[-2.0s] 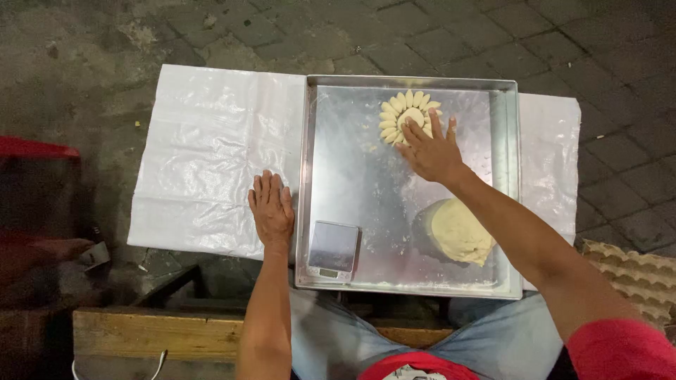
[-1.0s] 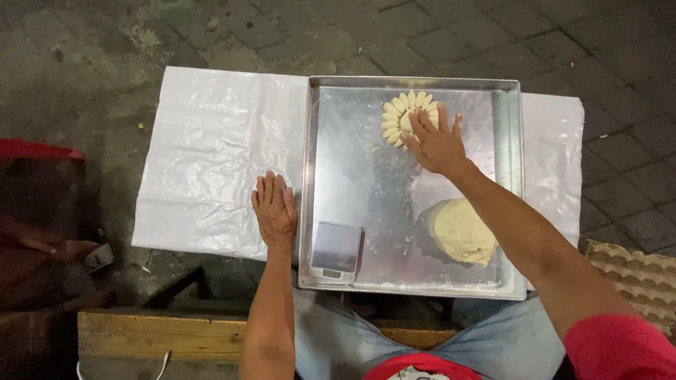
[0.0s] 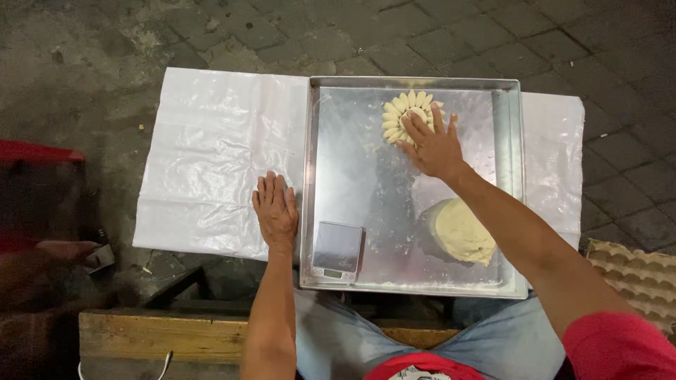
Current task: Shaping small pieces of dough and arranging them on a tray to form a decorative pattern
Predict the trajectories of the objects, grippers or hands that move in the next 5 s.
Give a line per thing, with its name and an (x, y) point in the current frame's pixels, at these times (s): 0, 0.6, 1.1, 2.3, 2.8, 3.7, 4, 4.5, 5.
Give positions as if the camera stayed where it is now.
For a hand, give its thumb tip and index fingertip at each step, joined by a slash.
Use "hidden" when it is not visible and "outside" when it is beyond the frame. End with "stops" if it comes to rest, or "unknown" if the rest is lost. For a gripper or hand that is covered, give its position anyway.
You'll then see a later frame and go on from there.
left hand: (292, 189)/(281, 177) (292, 189)/(281, 177) (292, 189)/(281, 177) (406, 293)/(412, 284) (415, 302)/(410, 285) (415, 108)/(363, 87) (412, 113)/(361, 92) stops
right hand: (399, 143)/(405, 118) (408, 151)/(416, 126) (412, 140)/(415, 121) (457, 340)/(459, 327) (473, 340)/(472, 332) (438, 115)/(493, 91) (425, 113)/(483, 98) stops

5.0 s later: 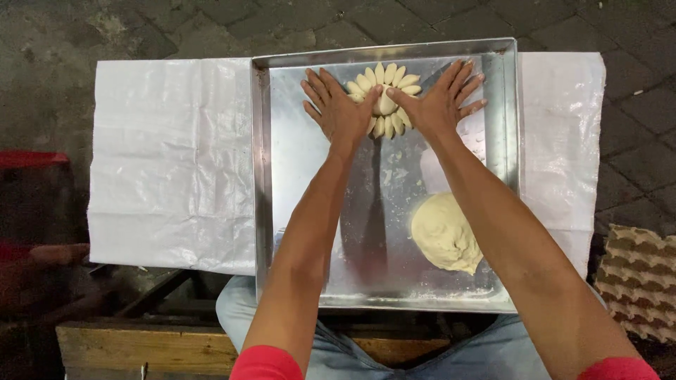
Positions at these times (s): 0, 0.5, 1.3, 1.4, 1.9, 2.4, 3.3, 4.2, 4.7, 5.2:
large lump of dough: (447, 232) (447, 232) (447, 232) (447, 232) (447, 232) (443, 213) (456, 222) (440, 237) (426, 210) (435, 247)
left hand: (380, 85)/(318, 71) (379, 105)/(322, 70) (378, 90)/(320, 70) (375, 89)/(319, 70) (388, 162)/(341, 127) (425, 314)/(418, 292) (417, 307)/(419, 302) stops
right hand: (387, 91)/(463, 62) (385, 105)/(458, 64) (394, 96)/(458, 64) (393, 95)/(458, 64) (429, 160)/(454, 125) (418, 205)/(434, 178) (446, 212)/(490, 198) (412, 258)/(430, 225) (400, 222)/(416, 178) (416, 301)/(447, 260)

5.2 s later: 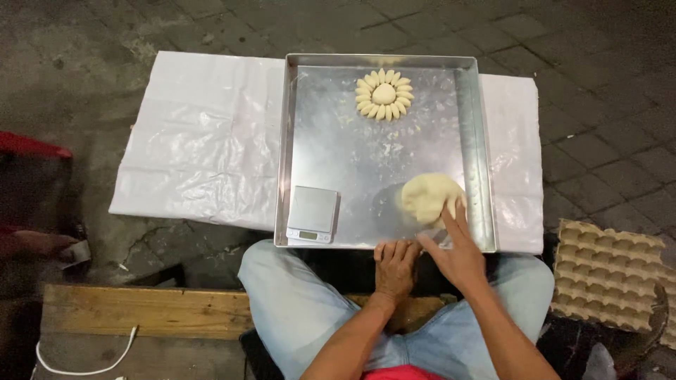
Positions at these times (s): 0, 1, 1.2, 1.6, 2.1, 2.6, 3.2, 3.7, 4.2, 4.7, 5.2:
large lump of dough: (431, 198) (423, 184) (420, 209) (414, 189) (425, 202) (423, 196) (438, 197) (430, 194) (433, 200) stops
left hand: (420, 252)/(418, 249) (418, 251)/(416, 247) (419, 254)/(419, 248) (419, 253)/(419, 248) (417, 251)/(420, 247) (425, 257)/(419, 248) (431, 260)/(424, 247) (354, 215)/(303, 185) (394, 216)/(374, 186) (433, 230)/(456, 203) (439, 230)/(463, 204)
right hand: (418, 237)/(441, 208) (426, 188)/(443, 164) (432, 233)/(436, 218) (397, 187)/(412, 158) (408, 223)/(441, 188) (409, 193)/(418, 169) (450, 200)/(466, 190) (418, 221)/(427, 187) (452, 222)/(470, 206) (457, 217)/(476, 201) (459, 229)/(468, 221)

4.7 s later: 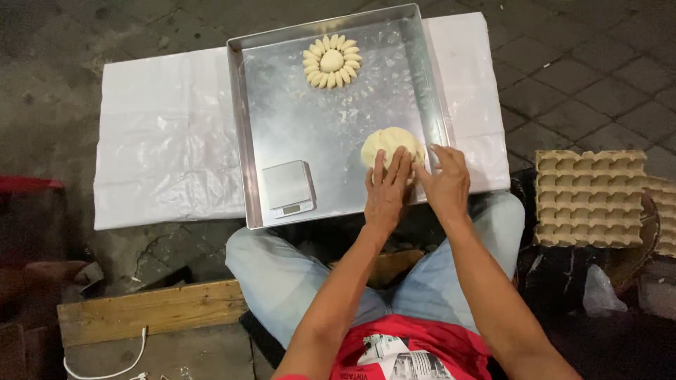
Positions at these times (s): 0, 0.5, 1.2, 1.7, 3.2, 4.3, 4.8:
small piece of dough: hidden (424, 177) (391, 198) (287, 186) (370, 240) (379, 203) (358, 220)
left hand: (396, 186)/(409, 155) (400, 184)/(414, 154) (398, 206)/(391, 190) (284, 179)/(280, 180) (369, 241)/(371, 231) (379, 204)/(375, 199) (360, 220)/(353, 215)
right hand: (416, 168)/(430, 148) (419, 179)/(428, 170) (404, 207)/(401, 194) (387, 235)/(388, 225) (421, 181)/(434, 161) (386, 195)/(397, 193) (372, 242)/(371, 208)

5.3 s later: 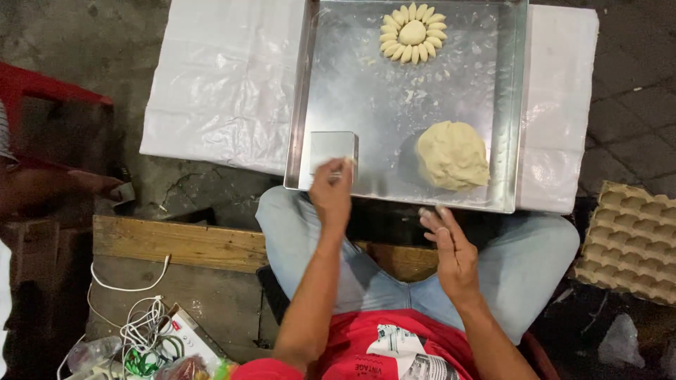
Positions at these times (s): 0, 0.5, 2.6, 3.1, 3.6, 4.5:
small piece of dough: (346, 164) (330, 152) hidden hidden hidden hidden
left hand: (349, 162)/(343, 160) (326, 153)/(326, 149) (397, 256)/(413, 235) (413, 269)/(417, 243) (417, 253)/(427, 219) (446, 284)/(450, 221)
right hand: (442, 232)/(441, 205) (415, 235)/(414, 221) (394, 283)/(398, 237) (416, 290)/(419, 232) (423, 285)/(426, 226) (470, 267)/(456, 207)

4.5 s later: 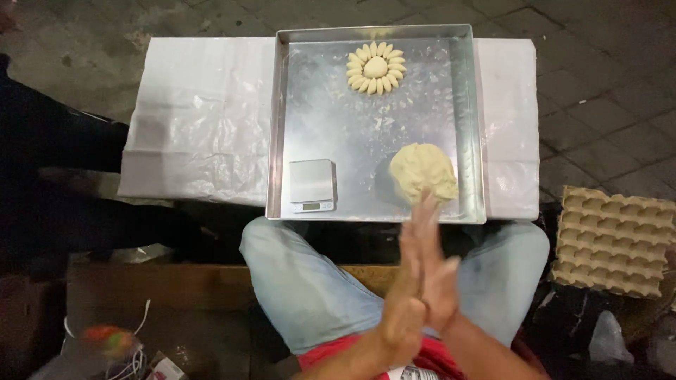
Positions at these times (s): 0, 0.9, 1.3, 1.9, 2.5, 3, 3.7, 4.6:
small piece of dough: hidden hidden (440, 298) (441, 279) (423, 238) (397, 214) (331, 125) (318, 84)
left hand: (418, 293)/(417, 234) (430, 292)/(417, 237) (438, 284)/(429, 226) (443, 308)/(435, 225) (443, 262)/(422, 224) (394, 214)/(392, 207) (333, 123)/(329, 120) (308, 77)/(310, 78)
right hand: (440, 275)/(422, 220) (463, 254)/(434, 196) (467, 254)/(437, 198) (470, 234)/(426, 190) (453, 183)/(394, 179) (408, 208)/(401, 193) (438, 208)/(441, 201) (442, 217)/(440, 212)

